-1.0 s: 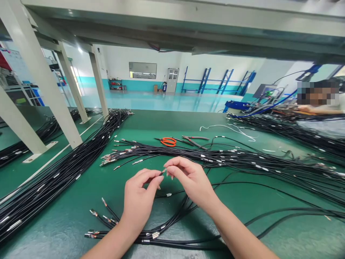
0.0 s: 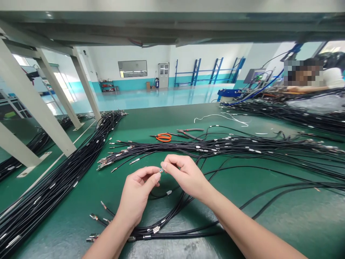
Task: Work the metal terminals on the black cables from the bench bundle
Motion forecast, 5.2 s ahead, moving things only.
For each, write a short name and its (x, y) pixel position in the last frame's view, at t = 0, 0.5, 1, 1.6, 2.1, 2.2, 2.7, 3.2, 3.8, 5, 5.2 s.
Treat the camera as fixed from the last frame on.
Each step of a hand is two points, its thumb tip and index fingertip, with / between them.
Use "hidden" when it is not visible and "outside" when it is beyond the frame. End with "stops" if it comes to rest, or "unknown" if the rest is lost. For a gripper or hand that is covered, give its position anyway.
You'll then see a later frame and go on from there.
black cable with metal terminal: (169, 192) (169, 193) (171, 197) (170, 196) (170, 196) (171, 197) (172, 199) (172, 200) (145, 182) (173, 196) (144, 187)
left hand: (161, 173)/(162, 170) (160, 173)/(161, 171) (159, 173)/(161, 171) (158, 174)/(162, 171) (161, 175)/(165, 173) (161, 175)/(164, 174) (160, 175)/(162, 175) (161, 175)/(162, 173) (142, 160)/(142, 159) (154, 172)/(151, 167) (136, 165)/(135, 157)
right hand: (163, 162)/(172, 174) (163, 162)/(171, 172) (162, 164)/(168, 175) (161, 164)/(168, 175) (161, 163)/(170, 174) (161, 162)/(170, 173) (160, 164)/(168, 176) (160, 163)/(168, 174) (147, 185)/(142, 186) (157, 164)/(158, 173) (149, 193)/(142, 190)

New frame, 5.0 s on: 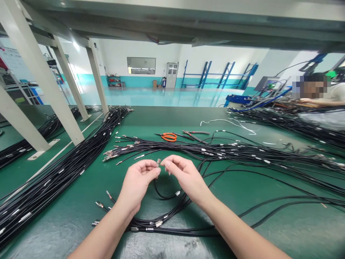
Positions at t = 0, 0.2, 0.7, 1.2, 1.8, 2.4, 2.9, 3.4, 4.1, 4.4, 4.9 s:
black cable with metal terminal: (177, 194) (148, 183) (172, 195) stops
black cable with metal terminal: (153, 152) (153, 152) (153, 152) (146, 152) (181, 194) (183, 200) (183, 200) (184, 199) (183, 198) stops
left hand: (162, 168)/(158, 164) (143, 160)/(142, 152) (148, 165)/(155, 166) (147, 165)/(152, 166) (172, 169)/(171, 183) (174, 174)/(174, 184) (173, 175)/(175, 178) (173, 174)/(173, 178) (171, 173)/(172, 169) (170, 172)/(171, 173) (169, 170)/(169, 177)
right hand: (166, 161)/(165, 170) (154, 188)/(147, 184) (161, 180)/(155, 186) (141, 153)/(137, 156) (170, 159)/(171, 165) (175, 164)/(182, 175) (174, 163)/(182, 175) (174, 166)/(180, 176) (174, 167)/(178, 176) (173, 165)/(179, 176) (171, 164)/(171, 173)

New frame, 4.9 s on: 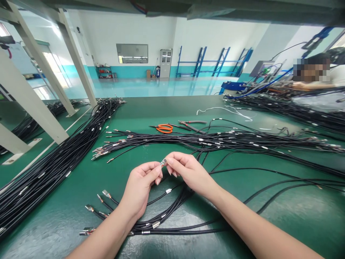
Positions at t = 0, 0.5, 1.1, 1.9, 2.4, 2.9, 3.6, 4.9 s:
left hand: (164, 165)/(164, 173) (163, 165)/(164, 171) (164, 166)/(164, 172) (164, 168)/(165, 173) (164, 167)/(165, 166) (166, 168)/(167, 168) (165, 169)/(166, 171) (164, 168)/(165, 175)

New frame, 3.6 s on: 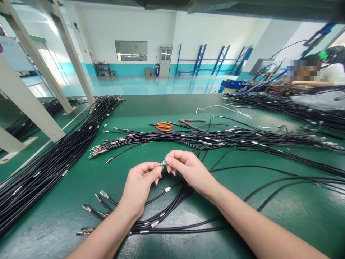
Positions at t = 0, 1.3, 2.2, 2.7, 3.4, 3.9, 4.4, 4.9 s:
black cable with metal terminal: (179, 191) (179, 192) (170, 173) (171, 173) (175, 160) (169, 162) (167, 168) (161, 176)
small black snips: (181, 126) (181, 126) (181, 126) (181, 126) (177, 124) (175, 124) (175, 128) (163, 159)
left hand: (164, 167)/(165, 170) (163, 166)/(164, 174) (165, 166)/(163, 177) (163, 168)/(160, 181) (161, 164)/(159, 176) (156, 159)/(155, 171) (154, 160)/(156, 163) (154, 160)/(156, 162)
right hand: (165, 158)/(167, 167) (164, 160)/(164, 164) (166, 160)/(162, 164) (164, 161)/(161, 163) (171, 127)/(169, 126) (169, 120)/(171, 117) (176, 128)/(173, 136) (163, 160)/(158, 160)

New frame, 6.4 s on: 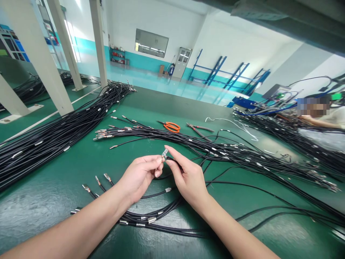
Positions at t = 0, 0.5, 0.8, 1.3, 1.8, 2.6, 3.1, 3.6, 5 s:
black cable with metal terminal: (167, 176) (167, 176) (167, 177) (167, 177) (168, 176) (168, 177) (169, 177) (169, 178) (176, 171)
left hand: (165, 160)/(167, 162) (163, 159)/(165, 163) (164, 160)/(167, 163) (164, 161)/(167, 162) (164, 161)/(167, 163) (165, 160)/(166, 163) (166, 160)/(166, 163) (166, 160)/(167, 162) (175, 167)/(175, 174)
right hand: (170, 160)/(165, 146) (170, 161)/(165, 147) (171, 161)/(165, 146) (170, 161)/(166, 147) (171, 161)/(165, 146) (171, 161)/(165, 147) (172, 161)/(164, 147) (171, 162)/(162, 149) (176, 158)/(181, 170)

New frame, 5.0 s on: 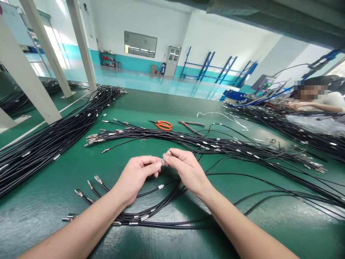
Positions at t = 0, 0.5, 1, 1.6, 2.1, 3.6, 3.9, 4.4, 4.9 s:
black cable with metal terminal: (164, 167) (163, 166) (163, 164) (163, 164) (154, 180) (187, 162) (180, 158) (181, 159) (181, 161)
left hand: (163, 163)/(164, 170) (163, 162)/(164, 156) (163, 162)/(163, 161) (164, 167)/(164, 166) (156, 154)/(153, 165) (181, 154)/(183, 153) (180, 156)/(183, 156) (179, 158)/(185, 156) (177, 157)/(183, 155)
right hand: (165, 155)/(169, 166) (165, 154)/(170, 164) (165, 153)/(172, 163) (166, 154)/(172, 166) (163, 161)/(159, 160) (186, 143)/(194, 155) (185, 145)/(192, 157) stops

